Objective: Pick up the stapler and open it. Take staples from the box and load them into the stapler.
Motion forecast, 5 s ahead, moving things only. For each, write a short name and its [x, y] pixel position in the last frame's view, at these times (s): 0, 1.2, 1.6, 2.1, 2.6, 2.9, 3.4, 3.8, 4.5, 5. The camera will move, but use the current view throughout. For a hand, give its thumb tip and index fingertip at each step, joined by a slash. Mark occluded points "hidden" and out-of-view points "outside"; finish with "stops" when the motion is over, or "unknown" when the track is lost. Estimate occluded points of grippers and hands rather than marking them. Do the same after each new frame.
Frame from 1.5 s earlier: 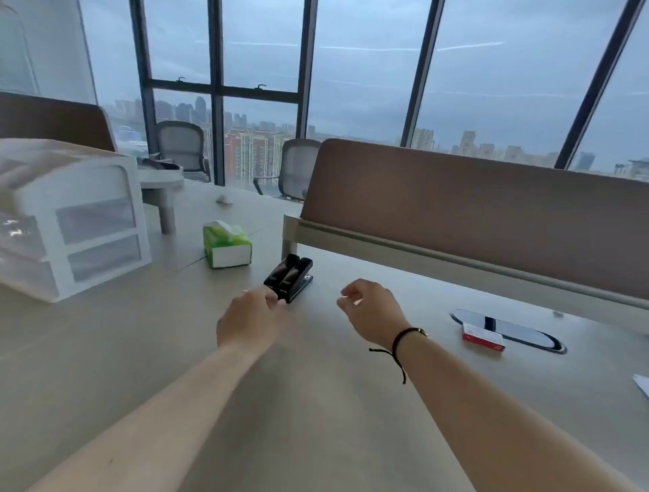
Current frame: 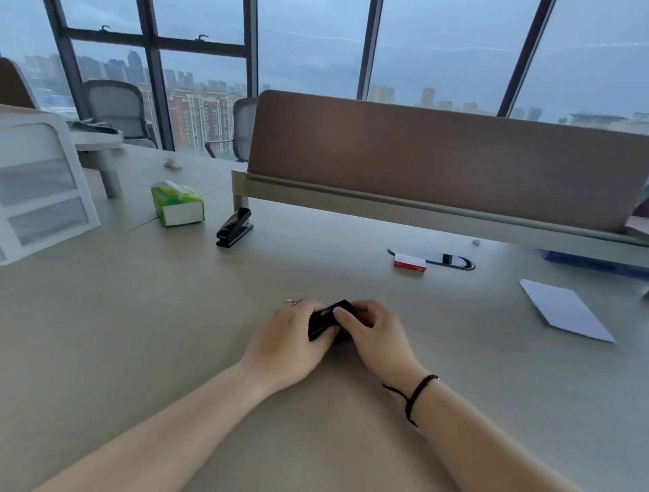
black stapler: [331, 321] outside outside outside outside outside outside outside stops
red and white staple box: [410, 263] [410, 263] [410, 263] [410, 263] [410, 263] [410, 263] [410, 263] [410, 263] [410, 262] [414, 293]
left hand: [335, 325]/[328, 316] outside outside outside/[461, 474] outside/[379, 439] outside/[321, 458] outside/[307, 474] [384, 364]/[376, 355] [397, 264]/[397, 246] [403, 293]/[403, 282]
right hand: [335, 310]/[340, 310] outside outside outside outside outside outside [507, 474]/[511, 457] [413, 267]/[416, 254] [418, 297]/[415, 285]

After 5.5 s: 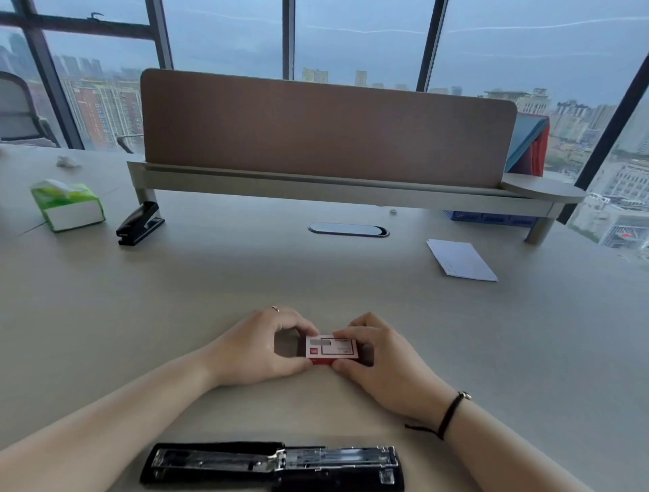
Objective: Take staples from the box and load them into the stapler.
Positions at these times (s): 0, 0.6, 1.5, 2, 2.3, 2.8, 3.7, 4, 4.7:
red and white staple box: [332, 349] [326, 362] [316, 360] [308, 361] [308, 362] [329, 363] [327, 373] [334, 398] [334, 398]
strip of staples: hidden hidden [307, 355] [304, 355] [305, 356] [349, 330] [342, 377] [347, 398] [347, 442]
left hand: [311, 363]/[319, 339] [308, 380]/[317, 344] [299, 379]/[299, 346] [299, 381]/[299, 345] [299, 381]/[295, 345] [295, 381]/[290, 355] [319, 374]/[319, 356] [337, 396]/[332, 369] [337, 453]/[337, 427]
right hand: [332, 362]/[329, 332] [331, 378]/[326, 344] [309, 357]/[305, 345] [299, 360]/[298, 348] [298, 361]/[298, 349] [348, 338]/[351, 331] [344, 388]/[345, 375] [346, 415]/[344, 396] [355, 454]/[362, 436]

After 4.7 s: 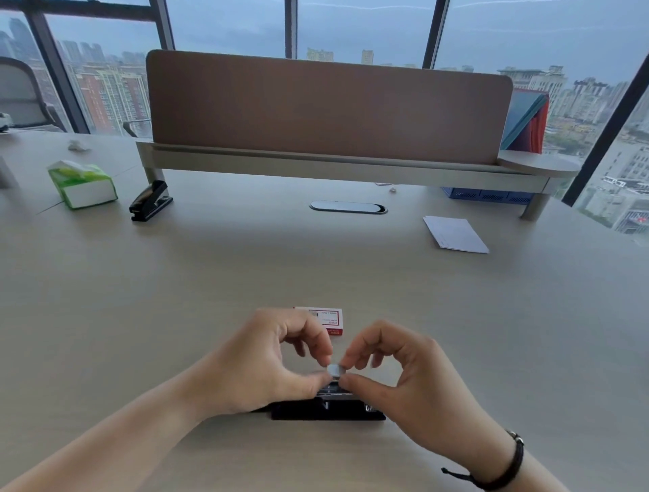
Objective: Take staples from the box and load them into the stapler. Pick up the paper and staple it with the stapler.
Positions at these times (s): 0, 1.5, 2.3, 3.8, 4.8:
black stapler: [314, 406] [308, 399] [311, 393] [337, 389] hidden
left hand: [327, 381]/[327, 359] [304, 417]/[336, 351] [308, 384]/[333, 319] [342, 404]/[341, 375] [427, 230]/[431, 231]
right hand: [342, 381]/[348, 366] [348, 414]/[351, 375] [344, 412]/[350, 397] [351, 399]/[354, 376] [454, 246]/[466, 232]

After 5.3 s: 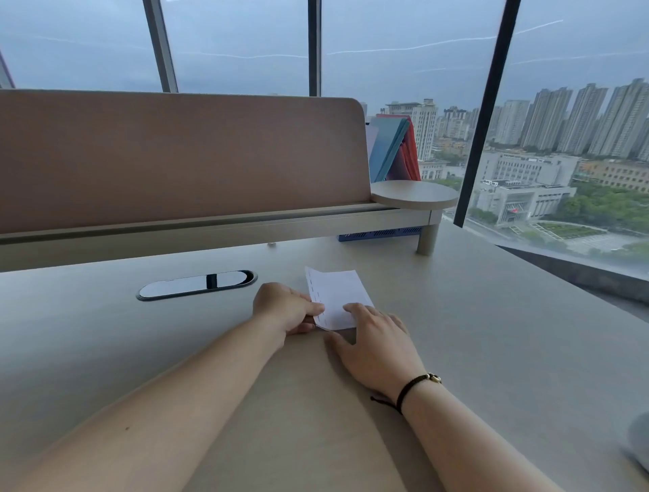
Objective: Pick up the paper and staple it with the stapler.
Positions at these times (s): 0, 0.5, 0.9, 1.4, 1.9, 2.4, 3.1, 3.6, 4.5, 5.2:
white sheet of paper: [339, 298] [330, 278] [272, 319] outside outside outside outside outside outside outside
left hand: [322, 311]/[311, 307] [308, 289]/[302, 293] [251, 350]/[242, 357] outside outside outside outside outside outside outside
right hand: [331, 328]/[345, 301] [330, 317]/[351, 293] [309, 315]/[308, 312] outside outside outside outside outside outside outside

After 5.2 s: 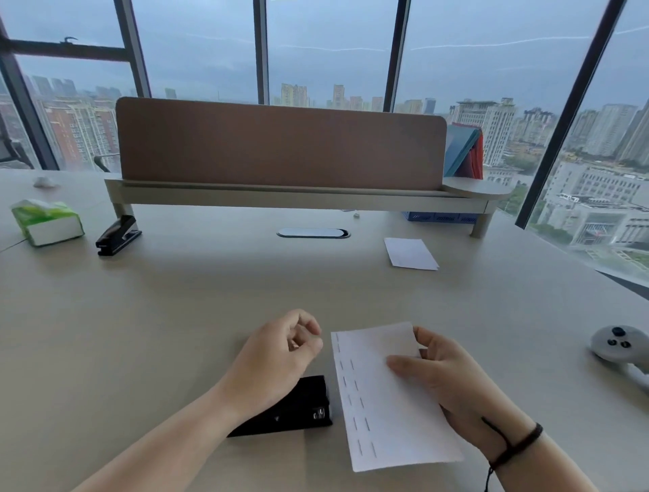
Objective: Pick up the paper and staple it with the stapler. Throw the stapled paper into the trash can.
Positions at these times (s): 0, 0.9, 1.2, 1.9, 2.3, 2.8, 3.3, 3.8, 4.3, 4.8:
white sheet of paper: [391, 398] [343, 303] [345, 307] [588, 429] outside outside outside outside hidden hidden
left hand: [321, 338]/[321, 338] [317, 319]/[310, 333] [318, 319]/[321, 326] [613, 469]/[606, 481] outside outside outside outside [475, 394]/[471, 411] [284, 414]/[291, 385]
right hand: [391, 366]/[381, 343] [363, 309]/[364, 334] [368, 317]/[368, 343] outside outside outside outside outside [492, 419]/[492, 393] [306, 414]/[307, 388]

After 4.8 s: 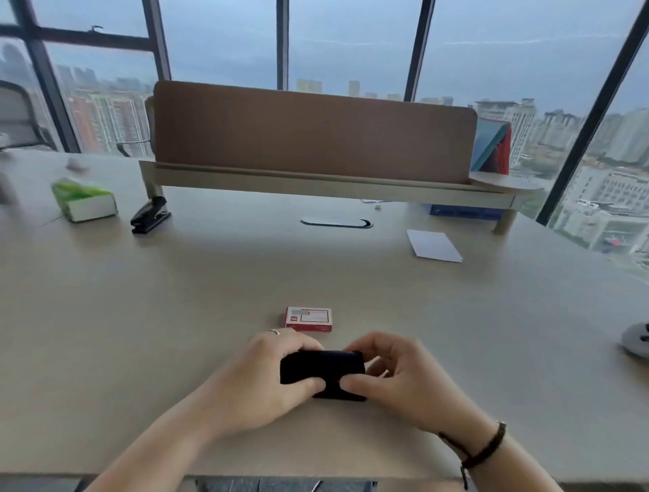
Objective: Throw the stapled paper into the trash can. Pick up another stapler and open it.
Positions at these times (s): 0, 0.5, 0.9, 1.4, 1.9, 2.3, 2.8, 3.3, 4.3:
black stapler: [322, 373] [313, 334] [302, 237] [302, 222] stops
black stapler: [150, 215] [150, 215] [150, 215] [150, 215] [150, 215] [150, 215] [155, 210] [194, 213] [323, 383]
left hand: [322, 383]/[329, 357] [310, 338]/[319, 320] [298, 236]/[301, 229] [299, 221]/[300, 216] [301, 222]/[299, 206] [201, 199]/[191, 192] [148, 215]/[145, 213] [182, 217]/[185, 215] [305, 389]/[305, 369]
right hand: [343, 384]/[344, 360] [334, 338]/[333, 322] [311, 234]/[312, 229] [310, 218]/[312, 212] [308, 217]/[314, 208] [258, 211]/[261, 203] [186, 212]/[196, 205] [209, 210]/[209, 207] [347, 396]/[348, 377]

